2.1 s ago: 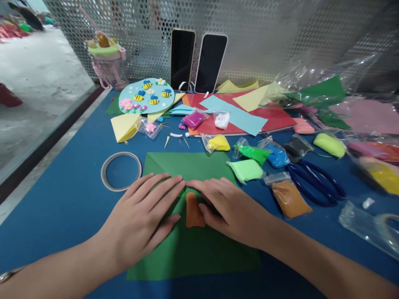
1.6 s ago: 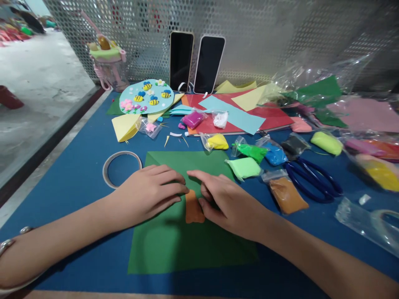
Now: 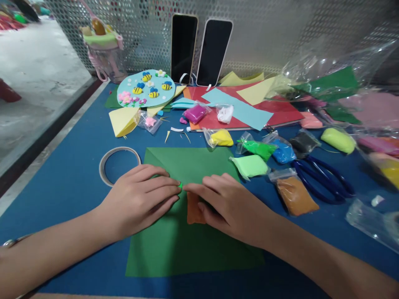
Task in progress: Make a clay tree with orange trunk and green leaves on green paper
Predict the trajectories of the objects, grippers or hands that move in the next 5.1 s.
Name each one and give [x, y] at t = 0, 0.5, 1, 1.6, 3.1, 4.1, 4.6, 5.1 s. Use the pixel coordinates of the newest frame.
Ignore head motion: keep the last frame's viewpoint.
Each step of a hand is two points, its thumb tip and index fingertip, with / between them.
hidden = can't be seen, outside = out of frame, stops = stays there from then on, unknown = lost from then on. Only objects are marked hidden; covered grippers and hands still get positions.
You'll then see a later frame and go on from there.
bag of bright green clay: [259, 148] [259, 148] [259, 148] [259, 148] [224, 174] [207, 173] [214, 164] hidden
left hand: [175, 196]/[181, 191] [172, 213]/[181, 195] [169, 210]/[176, 193] [168, 205]/[179, 191] [77, 117]/[87, 116] [185, 168]/[188, 159] [169, 155]/[168, 154] [180, 163]/[179, 153]
right hand: [202, 202]/[185, 189] [201, 200]/[183, 186] [202, 200]/[183, 187] [251, 159]/[248, 132] [208, 171]/[209, 155] [201, 178]/[197, 159] [211, 167]/[208, 150] [228, 158]/[221, 133]

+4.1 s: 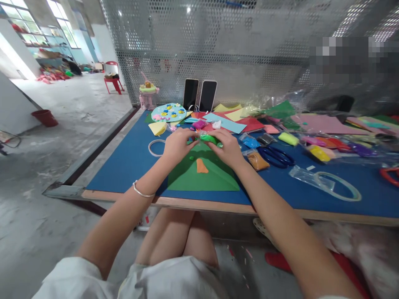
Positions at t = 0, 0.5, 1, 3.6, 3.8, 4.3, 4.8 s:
bag of bright green clay: [208, 139] [211, 139] hidden [235, 135] stops
left hand: [198, 141]/[199, 138] [191, 134]/[191, 134] [197, 134]/[196, 131] [218, 120]/[230, 126] [220, 116]/[227, 115] unknown
right hand: [206, 142]/[204, 136] [210, 142]/[208, 135] [216, 130]/[213, 125] [231, 126]/[212, 123] [226, 126]/[210, 120] [221, 124]/[200, 121] [223, 124]/[203, 121]

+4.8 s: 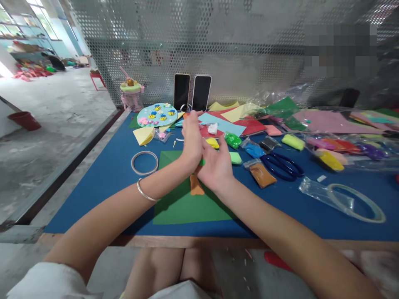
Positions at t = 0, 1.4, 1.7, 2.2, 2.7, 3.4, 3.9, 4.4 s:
small green clay leaf: hidden [194, 158] [191, 162] [192, 167] [190, 167] [191, 170] stops
left hand: [191, 114]/[204, 114] [193, 158]/[193, 151] [194, 165]/[195, 153] [192, 165]/[194, 155] [189, 163]/[190, 158] [189, 165]/[194, 159] [190, 165]/[194, 159] [191, 160]/[189, 163]
right hand: [219, 134]/[194, 129] [194, 150]/[193, 150] [187, 158]/[189, 163] [188, 162]/[191, 164] [190, 161]/[189, 161] [189, 166]/[188, 166] [189, 172]/[190, 169] [190, 167]/[191, 170]

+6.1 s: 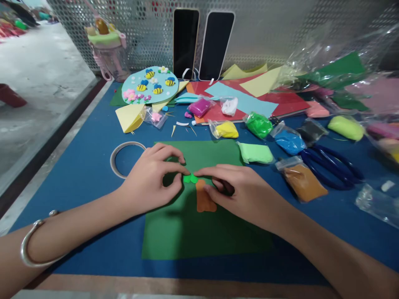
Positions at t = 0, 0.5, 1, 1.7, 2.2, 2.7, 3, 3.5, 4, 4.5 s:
bag of bright green clay: [259, 125] [259, 125] [259, 125] [259, 125] [257, 123] [265, 113] [211, 113] [190, 130] [217, 141] [262, 127]
left hand: [179, 174]/[189, 176] [180, 176]/[192, 176] [181, 177]/[194, 179] [192, 231]/[203, 226] unknown
right hand: [208, 185]/[195, 177] [207, 186]/[195, 177] [220, 169]/[212, 168] [265, 131]/[253, 127] [253, 129]/[258, 110] [259, 119]/[261, 99] [209, 124]/[211, 102] [188, 135]/[191, 129] [204, 142]/[204, 136] [255, 129]/[251, 120]

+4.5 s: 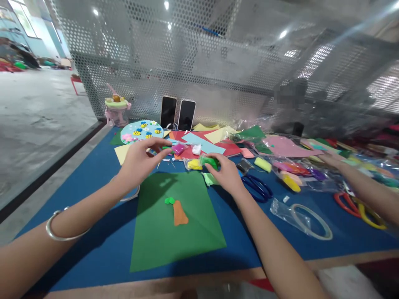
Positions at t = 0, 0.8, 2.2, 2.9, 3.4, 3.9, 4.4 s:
left hand: [173, 149]/[172, 145] [192, 171]/[204, 163] [191, 175]/[193, 172] [189, 174]/[196, 170] [190, 177]/[198, 170] [189, 176]/[196, 170] [187, 172]/[190, 167]
right hand: [207, 163]/[205, 158] [211, 165]/[190, 156] [191, 172]/[185, 162] [191, 172]/[186, 174] [188, 175]/[186, 177] [190, 174]/[187, 176] [191, 175]/[191, 169]

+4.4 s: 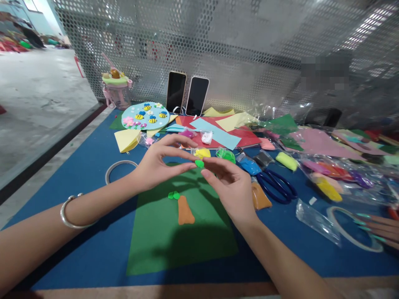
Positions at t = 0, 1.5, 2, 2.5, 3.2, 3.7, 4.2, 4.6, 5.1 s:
small green clay leaf: [199, 164] [197, 168] [199, 173] [199, 173] [198, 173] [198, 168] [197, 168] [185, 194] [181, 196]
left hand: [196, 167]/[201, 161] [195, 166]/[198, 161] [195, 173]/[199, 167] [196, 176]/[205, 169] [196, 174]/[204, 170] [198, 169]/[196, 166] [197, 166]/[192, 167] [186, 191]/[184, 190] [184, 192]/[179, 191]
right hand: [201, 170]/[202, 162] [197, 170]/[197, 173] [204, 168]/[200, 173] [196, 172]/[198, 180] [196, 172]/[193, 173] [197, 170]/[194, 171] [197, 170]/[197, 170] [202, 165]/[199, 168] [196, 170]/[194, 172]

